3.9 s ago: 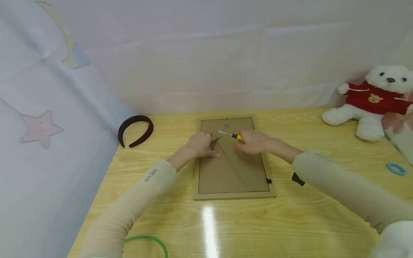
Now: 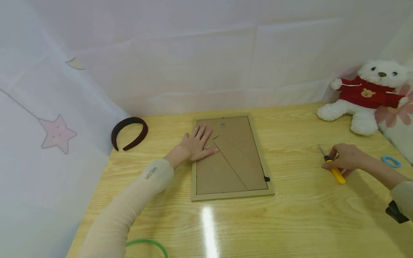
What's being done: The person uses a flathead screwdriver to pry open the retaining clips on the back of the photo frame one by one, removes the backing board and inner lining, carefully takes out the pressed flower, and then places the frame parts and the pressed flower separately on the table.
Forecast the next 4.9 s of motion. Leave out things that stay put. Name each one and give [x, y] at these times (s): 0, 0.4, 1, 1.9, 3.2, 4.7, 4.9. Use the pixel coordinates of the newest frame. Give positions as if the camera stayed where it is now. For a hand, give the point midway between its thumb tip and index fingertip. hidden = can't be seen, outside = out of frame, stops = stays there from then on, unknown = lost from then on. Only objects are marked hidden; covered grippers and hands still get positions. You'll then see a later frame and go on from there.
right hand: [321, 164] [296, 146] [218, 146] [215, 140] [217, 146] stops

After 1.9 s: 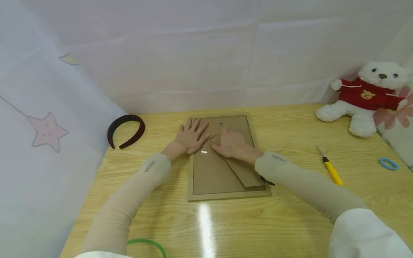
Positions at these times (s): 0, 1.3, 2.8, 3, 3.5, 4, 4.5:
brown backing board with stand: [225, 153] [227, 154] [229, 153] [229, 153] [229, 153] [233, 140] [270, 127]
left hand: [203, 129] [195, 124] [197, 125] [197, 125] [192, 117] [193, 122] [193, 127]
right hand: [213, 139] [215, 146] [218, 145] [218, 145] [218, 142] [226, 127] [256, 115]

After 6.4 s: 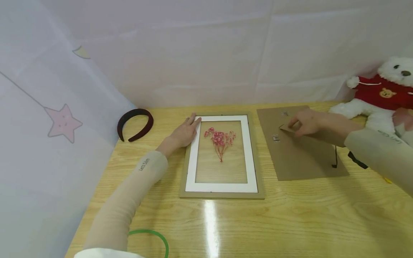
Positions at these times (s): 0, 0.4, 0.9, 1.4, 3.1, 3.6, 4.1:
brown backing board with stand: [301, 141] [304, 138] [303, 137] [303, 136] hidden [307, 134] [307, 134]

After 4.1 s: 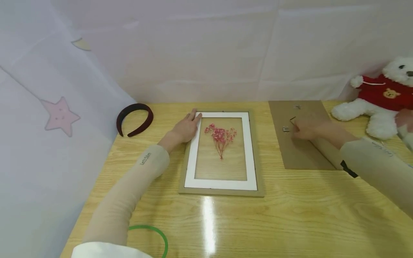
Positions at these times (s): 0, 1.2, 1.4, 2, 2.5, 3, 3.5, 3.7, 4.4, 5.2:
pink pressed flower sprig: [221, 138] [217, 137] [219, 136] [220, 139] [244, 153] [281, 164] [293, 181] [293, 185] [294, 190] [295, 192]
right hand: [290, 135] [218, 155] [218, 156] [218, 160] [246, 180] [278, 192] [289, 209] [290, 214] [293, 219] [255, 159]

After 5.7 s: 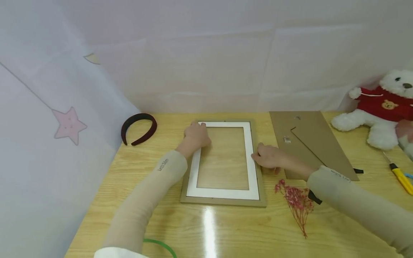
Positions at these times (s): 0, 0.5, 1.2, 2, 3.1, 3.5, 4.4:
white rectangular mat: [223, 158] [223, 158] [223, 158] [223, 159] [220, 159] [212, 157] [216, 159]
left hand: [200, 132] [199, 133] [200, 133] [205, 137] [211, 132] [197, 134] [191, 138]
right hand: [250, 157] [250, 155] [250, 156] [250, 156] [250, 155] [250, 155] [251, 148]

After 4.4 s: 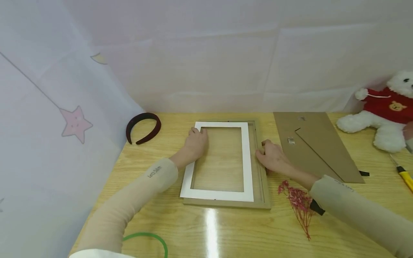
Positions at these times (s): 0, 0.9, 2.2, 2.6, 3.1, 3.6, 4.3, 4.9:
white rectangular mat: [219, 159] [206, 154] [195, 154] [194, 152] [194, 149] [195, 147] stops
wooden photo frame with clear pane: [227, 161] [236, 159] [260, 158] [265, 159] [263, 158] [264, 160] [258, 161] [256, 160]
left hand: [194, 138] [182, 133] [178, 131] [178, 128] [177, 126] [178, 123] [217, 145] [218, 144]
right hand: [254, 149] [263, 140] [281, 141] [286, 143] [284, 143] [283, 143] [280, 147] [279, 145]

